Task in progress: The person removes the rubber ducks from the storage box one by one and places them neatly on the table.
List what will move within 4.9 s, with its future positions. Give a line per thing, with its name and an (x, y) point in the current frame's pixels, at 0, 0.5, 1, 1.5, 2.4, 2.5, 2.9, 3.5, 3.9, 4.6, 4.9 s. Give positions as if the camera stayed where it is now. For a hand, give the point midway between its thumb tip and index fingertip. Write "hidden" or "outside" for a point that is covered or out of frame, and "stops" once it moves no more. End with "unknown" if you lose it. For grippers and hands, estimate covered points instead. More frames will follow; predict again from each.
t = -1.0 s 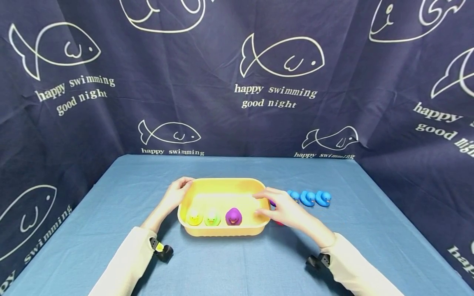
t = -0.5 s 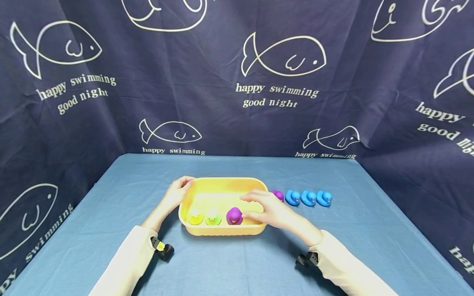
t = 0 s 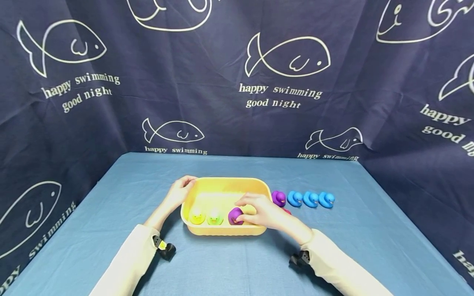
purple rubber duck: (236, 216) (236, 216) (236, 216) (236, 216) (240, 210) (242, 209) (249, 208) (260, 206) (267, 206) (279, 207) (286, 207)
right hand: (240, 214) (237, 218) (237, 217) (238, 219) (243, 213) (245, 212) (253, 210) (265, 207) (273, 209) (286, 209) (292, 209)

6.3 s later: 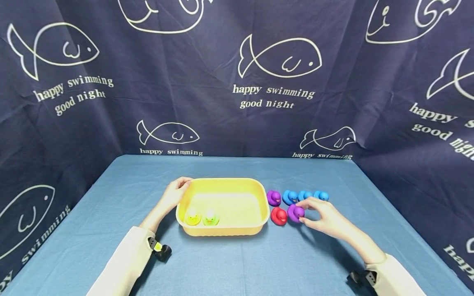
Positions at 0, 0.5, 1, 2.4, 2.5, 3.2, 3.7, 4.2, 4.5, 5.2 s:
right hand: (304, 215) (303, 217) (303, 217) (289, 207) (285, 206) (257, 208) (242, 208) (230, 208) (222, 211) (210, 214)

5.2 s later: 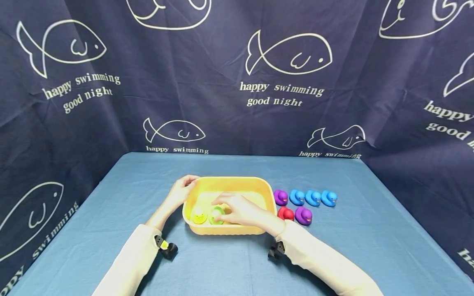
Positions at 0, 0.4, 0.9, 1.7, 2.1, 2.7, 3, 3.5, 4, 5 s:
light green rubber duck: (217, 216) (217, 216) (218, 215) (224, 209) (230, 208) (244, 207) (251, 206) (263, 205) (274, 205) (292, 207)
right hand: (217, 214) (217, 217) (218, 216) (225, 209) (231, 209) (245, 209) (252, 208) (266, 206) (276, 207) (298, 208)

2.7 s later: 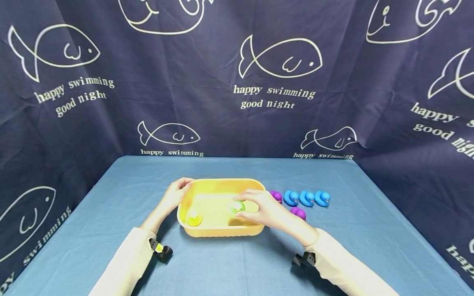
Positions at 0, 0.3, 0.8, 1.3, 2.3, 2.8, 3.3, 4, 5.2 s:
light green rubber duck: (238, 208) (245, 207) (257, 205) (268, 205) (286, 207) (297, 210) (305, 210) (314, 211) (314, 216)
right hand: (240, 210) (247, 208) (260, 207) (270, 207) (291, 208) (302, 210) (312, 210) (321, 211) (322, 216)

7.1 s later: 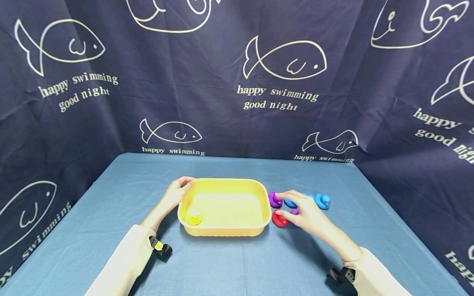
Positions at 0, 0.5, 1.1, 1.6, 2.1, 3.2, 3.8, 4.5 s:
right hand: (280, 207) (265, 205) (246, 204) (231, 207) (217, 209) (198, 211) (196, 212) (199, 218)

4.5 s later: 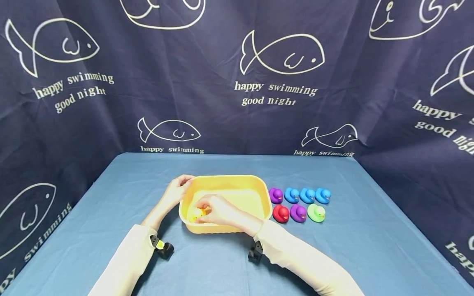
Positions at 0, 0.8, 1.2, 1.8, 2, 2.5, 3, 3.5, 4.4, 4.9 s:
yellow rubber duck: (196, 214) (200, 211) (206, 206) (221, 202) (227, 201) (239, 202) (251, 201) (263, 199) (277, 201) (289, 205)
right hand: (199, 216) (200, 213) (206, 210) (222, 204) (228, 204) (241, 204) (252, 202) (265, 201) (282, 204) (295, 207)

